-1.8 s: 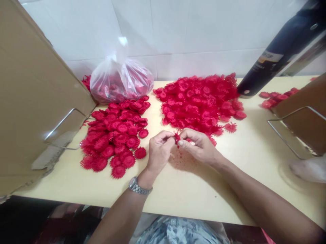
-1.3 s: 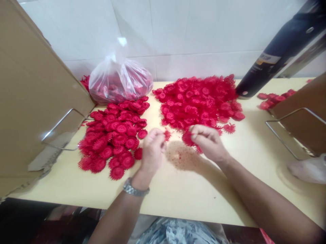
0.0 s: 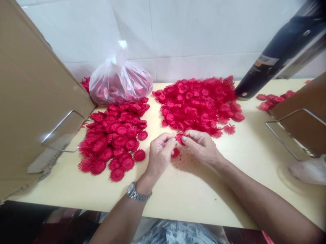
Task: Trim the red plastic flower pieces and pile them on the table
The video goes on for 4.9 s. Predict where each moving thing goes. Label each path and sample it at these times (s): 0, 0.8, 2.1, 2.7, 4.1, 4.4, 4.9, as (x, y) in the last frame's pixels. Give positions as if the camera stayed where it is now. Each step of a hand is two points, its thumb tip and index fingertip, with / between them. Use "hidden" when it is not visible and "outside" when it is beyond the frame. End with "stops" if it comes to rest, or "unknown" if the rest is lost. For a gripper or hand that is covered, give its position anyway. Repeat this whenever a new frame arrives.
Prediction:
thin stack of red plastic flowers: (180, 139) (180, 141) (172, 138) (177, 140) (168, 135) (166, 136) hidden
red plastic flower piece: (175, 152) (175, 152) (175, 152) hidden (172, 149) (169, 147) hidden
left hand: (175, 139)/(177, 143) (179, 143)/(176, 149) (172, 137)/(169, 139) (182, 144)/(182, 141) (165, 139)/(163, 141) (164, 138)/(162, 141) (182, 105)/(183, 104)
right hand: (180, 138)/(184, 146) (182, 138)/(183, 142) (181, 135)/(184, 140) (178, 138)/(189, 148) (172, 157)/(176, 147) (172, 148)/(172, 150) (200, 97)/(198, 94)

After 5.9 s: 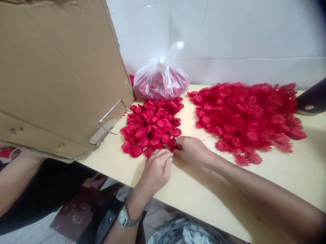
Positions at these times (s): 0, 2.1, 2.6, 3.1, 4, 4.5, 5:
left hand: (170, 158)/(177, 157) (203, 117)/(215, 109) (197, 117)/(208, 111) (203, 118)/(217, 108) (203, 118)/(215, 111) unknown
right hand: (177, 150)/(178, 151) (209, 109)/(202, 104) (209, 122)/(204, 111) (213, 111)/(206, 101) (211, 114)/(209, 104) (213, 114)/(206, 103) (214, 119)/(211, 103)

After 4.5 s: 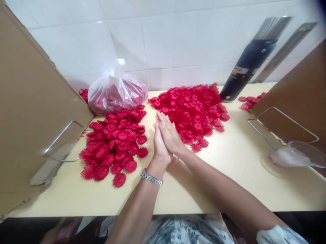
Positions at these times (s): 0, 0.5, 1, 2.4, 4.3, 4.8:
thick stack of red plastic flowers: hidden hidden (168, 134) (184, 138) hidden (173, 139)
right hand: (163, 119)/(159, 111) (164, 123)/(161, 110) (174, 119)/(170, 122) unknown

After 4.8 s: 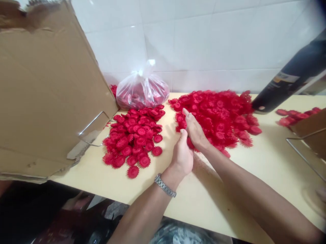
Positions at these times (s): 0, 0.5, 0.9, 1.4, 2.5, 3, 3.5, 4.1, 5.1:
thick stack of red plastic flowers: (190, 142) (181, 143) (187, 143) (192, 142) (190, 143) (192, 141) (195, 144) (195, 145) (195, 149)
right hand: (187, 114)/(180, 108) (182, 144)/(182, 140) (187, 142)/(188, 144) (194, 139)/(197, 145) (192, 139)/(199, 146) (196, 134)/(200, 145) (194, 136)/(205, 145) (194, 137)/(199, 144) (192, 138)/(200, 147)

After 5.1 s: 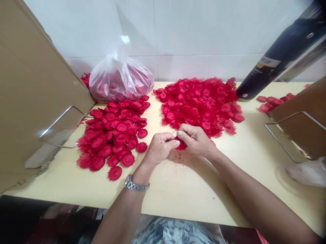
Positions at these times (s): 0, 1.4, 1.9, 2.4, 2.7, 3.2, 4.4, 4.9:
thick stack of red plastic flowers: (180, 143) hidden hidden (167, 140) (160, 144) (165, 140) (178, 137) (175, 140)
left hand: (179, 142)/(171, 148) (142, 119)/(163, 111) (142, 114)/(156, 101) (152, 119)/(169, 113) (151, 125)/(162, 125) (161, 125)/(168, 126) (177, 137)/(181, 130) (179, 144)/(183, 133)
right hand: (176, 132)/(186, 140) (151, 128)/(147, 114) (157, 115)/(154, 100) unknown

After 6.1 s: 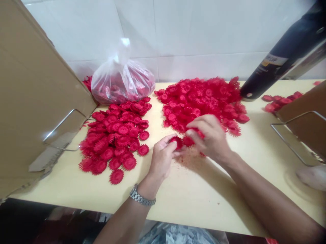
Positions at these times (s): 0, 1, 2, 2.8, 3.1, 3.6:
thick stack of red plastic flowers: (176, 143) (177, 145) (177, 151) (180, 152) (180, 151) (177, 153)
left hand: (180, 143)/(181, 136) (179, 145)/(181, 139) (181, 141)/(179, 146) (184, 147)/(182, 147) (182, 144)/(180, 150) (178, 139)/(175, 151)
right hand: (190, 130)/(189, 127) (193, 129)/(192, 132) (187, 139)/(185, 138) (199, 127)/(193, 128) (203, 120)/(202, 111) (176, 153)/(181, 148)

